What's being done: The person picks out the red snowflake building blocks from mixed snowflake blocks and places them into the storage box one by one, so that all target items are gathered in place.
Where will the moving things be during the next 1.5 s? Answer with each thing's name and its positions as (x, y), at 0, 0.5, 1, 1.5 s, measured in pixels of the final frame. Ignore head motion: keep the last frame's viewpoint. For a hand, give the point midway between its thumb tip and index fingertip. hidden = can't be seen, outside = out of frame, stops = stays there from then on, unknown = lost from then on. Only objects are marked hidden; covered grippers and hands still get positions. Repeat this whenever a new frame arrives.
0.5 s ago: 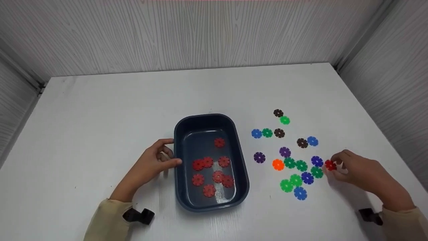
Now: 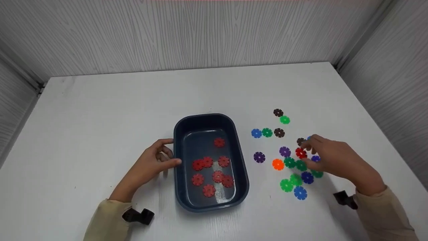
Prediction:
red snowflake block: (301, 153) (265, 151) (242, 150) (222, 141)
right hand: (301, 153) (265, 150) (242, 147) (222, 139)

